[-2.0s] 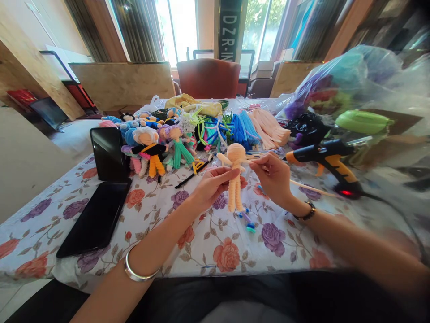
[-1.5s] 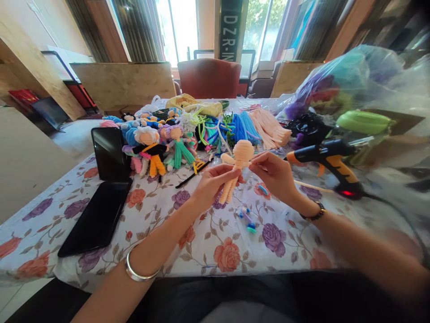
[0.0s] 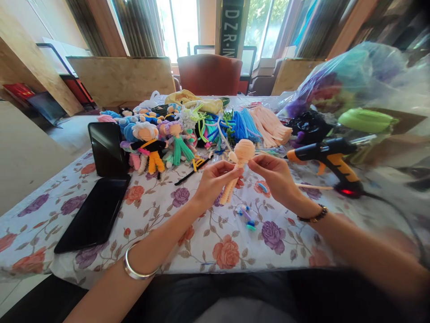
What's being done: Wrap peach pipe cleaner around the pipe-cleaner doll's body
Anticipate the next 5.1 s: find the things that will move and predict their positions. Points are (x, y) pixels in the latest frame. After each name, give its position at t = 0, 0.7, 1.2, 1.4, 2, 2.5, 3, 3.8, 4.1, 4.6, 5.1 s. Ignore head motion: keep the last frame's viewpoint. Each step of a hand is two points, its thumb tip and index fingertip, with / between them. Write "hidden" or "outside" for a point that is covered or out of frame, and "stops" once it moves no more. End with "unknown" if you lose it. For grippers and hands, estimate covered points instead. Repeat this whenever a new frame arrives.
left hand: (246, 169)/(239, 172) (246, 169)/(242, 173) (241, 164)/(238, 172) (240, 162)/(236, 173) (241, 163)/(235, 174) (237, 164)/(235, 172) stops
right hand: (247, 162)/(250, 167) (247, 163)/(252, 168) (245, 163)/(251, 169) (245, 163)/(251, 170) (244, 165)/(251, 171) (243, 165)/(249, 170) (242, 167)/(248, 173) (243, 166)/(250, 172) (245, 168)/(251, 172) (243, 167)/(241, 172) (245, 165)/(248, 171)

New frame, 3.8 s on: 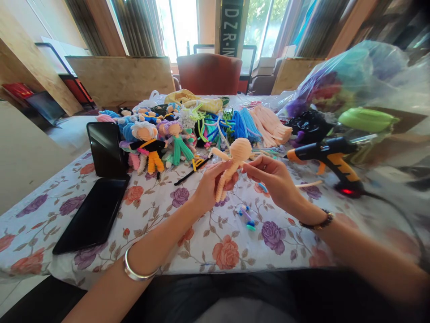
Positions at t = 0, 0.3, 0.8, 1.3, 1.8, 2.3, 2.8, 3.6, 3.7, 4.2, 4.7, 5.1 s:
peach pipe-cleaner doll: (234, 163) (235, 164) (236, 164) (235, 164) (235, 165) (234, 165) (238, 168) (241, 170) (239, 168) stops
long peach pipe cleaner: (300, 186) (300, 186) (304, 185) (304, 187) (303, 187) (302, 188) (305, 187) (311, 166) (310, 166) (312, 165) (311, 165) (308, 166)
left hand: (234, 161)/(238, 170) (233, 163)/(235, 173) (234, 162)/(236, 171) (235, 162)/(236, 168) (230, 163)/(238, 173) (230, 163)/(236, 176) (233, 169)/(239, 183) (236, 171)/(241, 184) (234, 168)/(241, 180) (235, 164)/(246, 173) (248, 166)/(248, 180) (244, 166)/(240, 180)
right hand: (243, 166)/(250, 172) (245, 168)/(251, 172) (243, 167)/(241, 172) (245, 165)/(249, 171) (244, 167)/(247, 170) (242, 169)/(244, 176) (243, 173)/(246, 173) (250, 169)/(254, 174) (251, 168)/(252, 173) (249, 166)/(256, 170) (252, 167)/(254, 172) (247, 167)/(249, 172)

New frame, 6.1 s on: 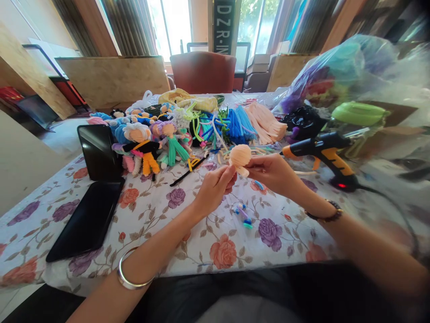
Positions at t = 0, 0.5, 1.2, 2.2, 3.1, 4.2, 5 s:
long peach pipe cleaner: (299, 173) (303, 161) (309, 173) (267, 172) (300, 177) (306, 181) (269, 168)
left hand: (237, 165)/(232, 182) (237, 171)/(226, 187) (232, 174)/(227, 183) (232, 173)/(226, 183) (237, 173)/(227, 188) (239, 171)/(240, 168) (241, 174)/(239, 172)
right hand: (239, 172)/(239, 176) (245, 164)/(246, 170) (247, 172)/(245, 177) (238, 173)/(239, 178) (239, 171)/(242, 176) (242, 165)/(242, 167) (242, 166)/(241, 170)

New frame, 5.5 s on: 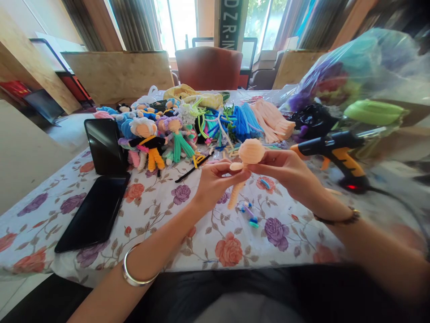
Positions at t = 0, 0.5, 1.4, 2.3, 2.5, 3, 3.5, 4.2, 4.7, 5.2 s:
peach pipe-cleaner doll: (247, 163) (246, 165) (240, 177) (241, 166) (241, 165) (241, 167) (241, 168) (246, 159) (239, 161) (239, 163)
long peach pipe cleaner: (329, 190) (325, 188) (316, 179) (315, 180) (315, 180) (312, 181) (312, 181) (319, 181) (317, 186) (320, 179)
left hand: (252, 174)/(246, 175) (247, 169)/(245, 170) (234, 183)/(233, 177) (242, 167)/(240, 166) (242, 164)/(243, 167) (241, 165)/(243, 167) (243, 165)/(242, 169) (243, 161)/(244, 160) (247, 164)/(242, 160) (245, 161)/(243, 164)
right hand: (249, 167)/(250, 171) (247, 167)/(248, 168) (242, 178)/(244, 179) (245, 168)/(250, 175) (245, 168)/(250, 174) (243, 170)/(251, 176) (242, 171)/(251, 177) (248, 161)/(253, 164) (249, 161)/(243, 160) (251, 160)/(246, 162)

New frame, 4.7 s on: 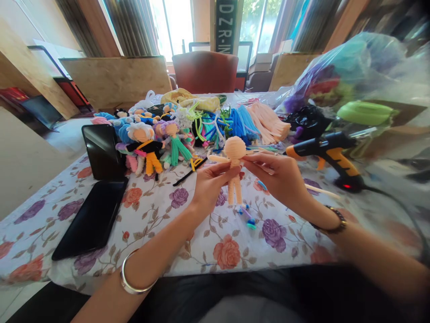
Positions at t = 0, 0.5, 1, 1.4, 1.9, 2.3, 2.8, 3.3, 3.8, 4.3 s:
peach pipe-cleaner doll: (234, 164) (235, 166) (238, 167) stops
long peach pipe cleaner: (310, 188) (313, 180) (319, 169) (319, 166) (317, 157) (329, 153) (320, 159) (309, 158) (313, 161) (307, 160)
left hand: (242, 167)/(238, 163) (240, 164)/(239, 167) (242, 166)/(242, 169) (246, 172)/(242, 172) (248, 173)/(245, 171) (246, 170)/(246, 170) (242, 166)/(242, 170) (243, 165)/(240, 169) (246, 168)/(245, 172) (244, 167)/(242, 172)
right hand: (244, 163)/(239, 163) (247, 163)/(241, 165) (251, 165)/(247, 169) (253, 166)/(249, 168) (252, 167)/(248, 150) (257, 159)/(258, 158) (256, 162)/(251, 164) (251, 168)/(251, 170) (251, 168)/(253, 167) (250, 173)/(246, 170)

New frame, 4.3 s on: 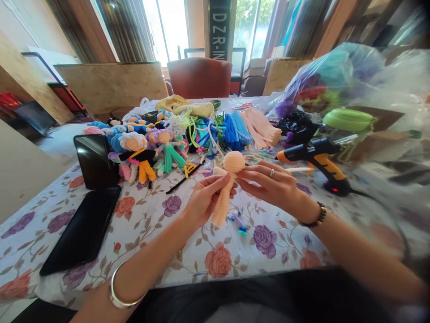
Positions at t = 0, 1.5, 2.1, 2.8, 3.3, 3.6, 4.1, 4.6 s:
long peach pipe cleaner: (291, 170) (294, 174) (294, 168) (295, 171) (295, 171) (294, 172) (276, 178) (318, 194)
right hand: (239, 182)/(234, 179) (239, 181)/(236, 173) (242, 181)/(237, 158) (242, 181)/(238, 163) (242, 178)/(233, 161) (241, 178)/(230, 161) (238, 176)/(249, 187) (237, 182)/(238, 185)

